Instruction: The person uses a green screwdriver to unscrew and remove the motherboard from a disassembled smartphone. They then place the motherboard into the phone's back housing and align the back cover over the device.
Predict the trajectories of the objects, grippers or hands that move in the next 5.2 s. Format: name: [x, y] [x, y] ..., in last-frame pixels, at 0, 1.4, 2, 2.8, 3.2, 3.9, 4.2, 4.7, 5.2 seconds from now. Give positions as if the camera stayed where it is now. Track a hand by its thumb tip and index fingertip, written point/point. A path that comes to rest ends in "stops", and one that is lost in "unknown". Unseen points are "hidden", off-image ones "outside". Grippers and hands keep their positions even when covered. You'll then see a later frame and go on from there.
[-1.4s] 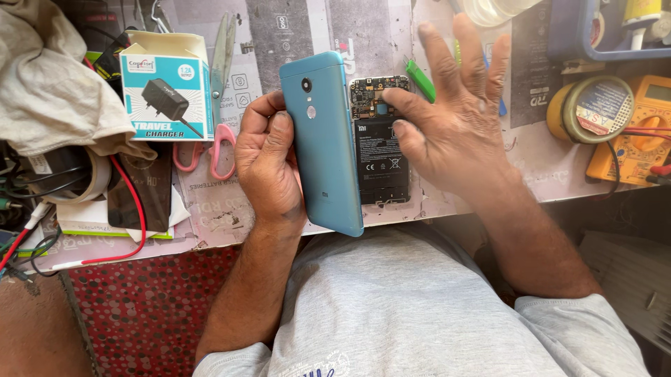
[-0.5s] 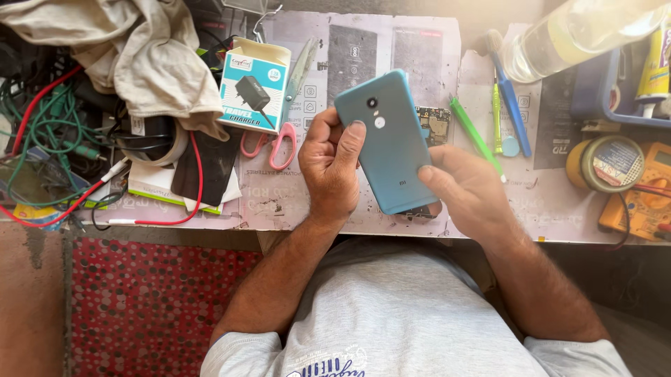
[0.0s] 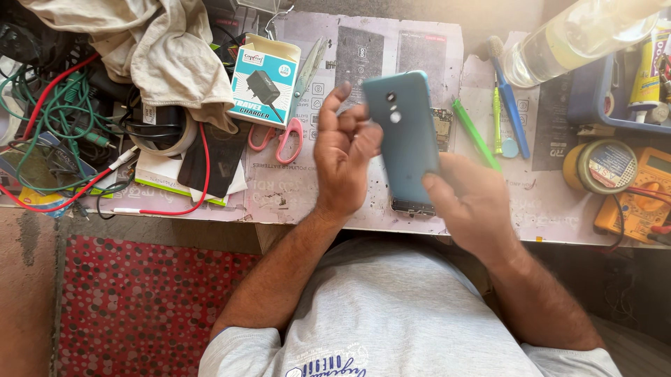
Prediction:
blue phone back cover: [404, 138] [370, 48] [347, 59] stops
left hand: [373, 128]/[353, 86] [298, 157]/[270, 141] [306, 153]/[276, 136] [312, 155]/[282, 138] [313, 151]/[284, 137] [319, 151]/[291, 137] stops
right hand: [425, 177]/[422, 159] [403, 36]/[406, 41] [376, 98]/[377, 86] [380, 124]/[381, 120] [369, 56]/[375, 58] [386, 123]/[386, 117] [380, 106]/[392, 108] [372, 126]/[374, 123] [382, 131]/[380, 125]

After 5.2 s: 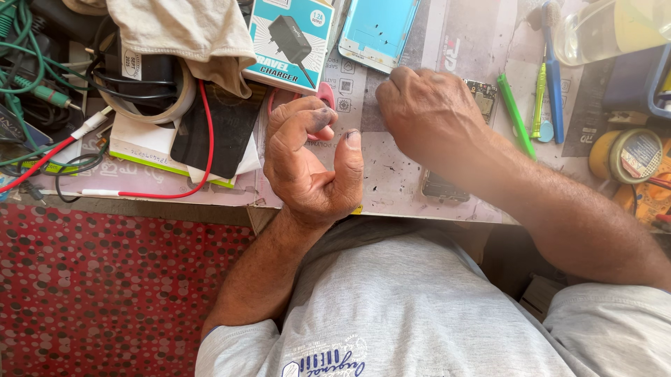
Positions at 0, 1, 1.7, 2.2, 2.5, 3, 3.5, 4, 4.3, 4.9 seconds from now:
small fingerprint sensor with flex cable: [467, 109] [467, 109] [467, 109] [467, 109] [467, 109] [468, 106] [463, 103] [453, 85] [382, 24] [382, 24]
left hand: [348, 133]/[322, 115] [350, 136]/[324, 119] [348, 134]/[322, 118] [344, 134]/[320, 117] [343, 134]/[319, 114] [340, 129]/[317, 109] [341, 128]/[320, 106] [342, 129]/[323, 109] [343, 125]/[323, 105] [421, 175]/[430, 142]
right hand: [400, 110]/[399, 104] [375, 90]/[374, 87] [387, 82]/[386, 83] [385, 76]/[393, 76] [432, 29]/[432, 25] [470, 113]/[473, 99] [463, 111]/[470, 100] [449, 83]/[460, 68] [435, 33]/[443, 26] [478, 125]/[468, 107]

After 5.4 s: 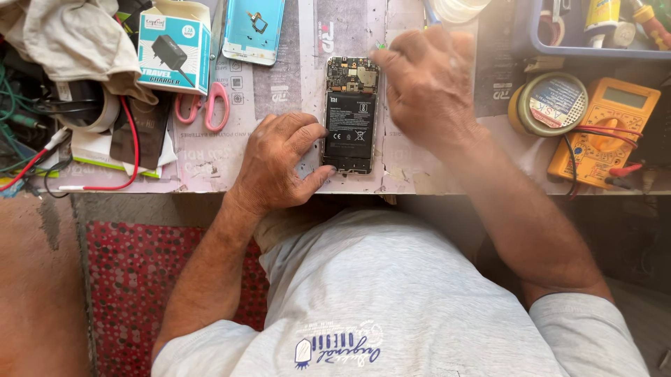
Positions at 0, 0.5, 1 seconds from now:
left hand: [329, 172]/[321, 134] [329, 174]/[321, 139] [325, 168]/[303, 149]
right hand: [390, 72]/[376, 61] [379, 71]/[370, 52] [370, 62]/[377, 44]

